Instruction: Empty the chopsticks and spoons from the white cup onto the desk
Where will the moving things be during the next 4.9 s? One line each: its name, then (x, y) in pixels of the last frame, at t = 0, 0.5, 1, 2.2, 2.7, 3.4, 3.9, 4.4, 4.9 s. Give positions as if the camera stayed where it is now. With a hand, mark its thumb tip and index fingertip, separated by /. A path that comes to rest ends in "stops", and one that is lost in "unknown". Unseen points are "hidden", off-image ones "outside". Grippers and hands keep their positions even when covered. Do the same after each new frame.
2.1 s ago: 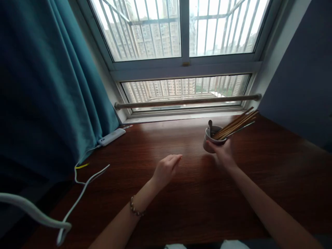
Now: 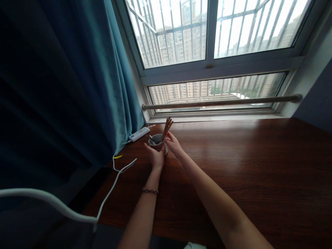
bunch of wooden chopsticks: (166, 130) (166, 129) (166, 130) (168, 114) (180, 132) (178, 154) (172, 157) (168, 155) (167, 156)
large metal spoon: hidden hidden hidden (157, 134) (157, 134) (157, 134) (157, 134) (150, 141) (148, 141)
right hand: (164, 140)/(164, 132) (165, 134)/(164, 129) (166, 132)/(164, 130) (168, 115)/(166, 111) (181, 122)/(182, 124) (180, 146)/(181, 146) (171, 155)/(176, 151) (167, 156)/(171, 152) (168, 149)/(169, 149)

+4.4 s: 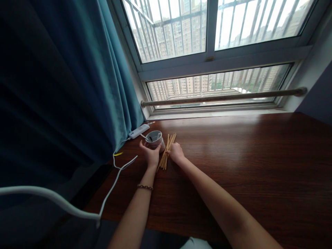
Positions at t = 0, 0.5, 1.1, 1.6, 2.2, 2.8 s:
large metal spoon: (145, 138) (141, 138) (141, 137) (144, 136) (144, 130) (145, 129)
left hand: (161, 144)/(144, 139) (152, 141)/(147, 138) (144, 142)/(146, 136) (139, 140)/(147, 135) (137, 141)/(149, 131) (132, 138)/(142, 126)
right hand: (166, 153)/(170, 149) (167, 146)/(168, 145) (150, 143)/(144, 138) (152, 144)/(147, 142) (155, 128)/(148, 125) unknown

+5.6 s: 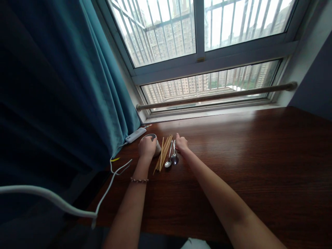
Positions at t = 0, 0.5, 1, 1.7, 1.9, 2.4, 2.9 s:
white ceramic spoon: hidden hidden (146, 133) (177, 147) (182, 150) (176, 147) (179, 151)
left hand: (155, 138)/(154, 138) (154, 138)/(155, 141) (141, 125)/(143, 126) (181, 143)/(178, 136) (183, 151)/(184, 145) (180, 156)/(184, 147) (182, 155)/(185, 148)

